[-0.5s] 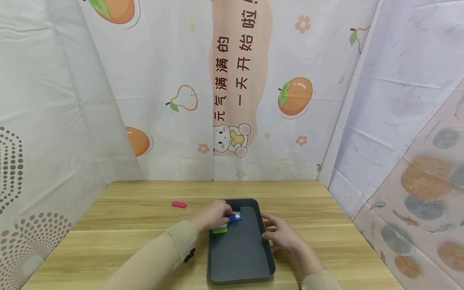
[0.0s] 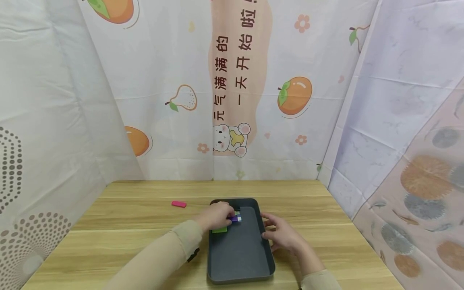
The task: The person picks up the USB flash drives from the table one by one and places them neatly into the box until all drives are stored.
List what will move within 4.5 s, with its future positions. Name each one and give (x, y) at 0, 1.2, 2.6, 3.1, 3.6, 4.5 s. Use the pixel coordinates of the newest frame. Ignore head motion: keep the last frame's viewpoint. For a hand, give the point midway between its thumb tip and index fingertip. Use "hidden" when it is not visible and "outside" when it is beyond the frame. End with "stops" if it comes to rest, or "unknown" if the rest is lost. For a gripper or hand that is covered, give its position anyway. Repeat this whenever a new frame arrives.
left hand: (230, 224) (230, 227) (228, 200) (219, 191) (209, 189) (184, 195)

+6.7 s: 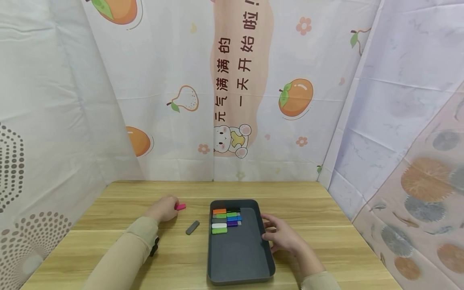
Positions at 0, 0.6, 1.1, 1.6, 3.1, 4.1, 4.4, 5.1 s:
pink USB flash drive: (180, 207) (180, 207) (183, 203) (194, 198) (229, 212) (235, 224) (237, 226) (237, 227)
left hand: (172, 214) (172, 214) (177, 209) (189, 204) (225, 218) (229, 228) stops

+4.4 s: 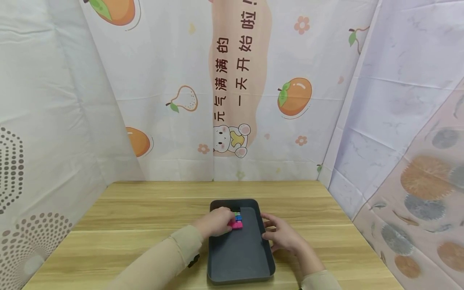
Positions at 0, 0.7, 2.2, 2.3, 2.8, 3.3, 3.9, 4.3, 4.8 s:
left hand: (230, 230) (230, 232) (221, 204) (219, 202) (207, 199) (199, 212) (193, 226) (188, 234) (185, 232)

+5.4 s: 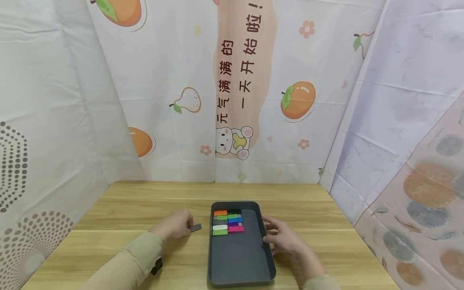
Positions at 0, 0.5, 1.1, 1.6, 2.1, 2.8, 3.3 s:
gray USB flash drive: (194, 228) (194, 219) (200, 203) (216, 206) (223, 219) (223, 232) (222, 236)
left hand: (186, 234) (187, 227) (194, 210) (210, 213) (218, 224) (217, 237) (215, 240)

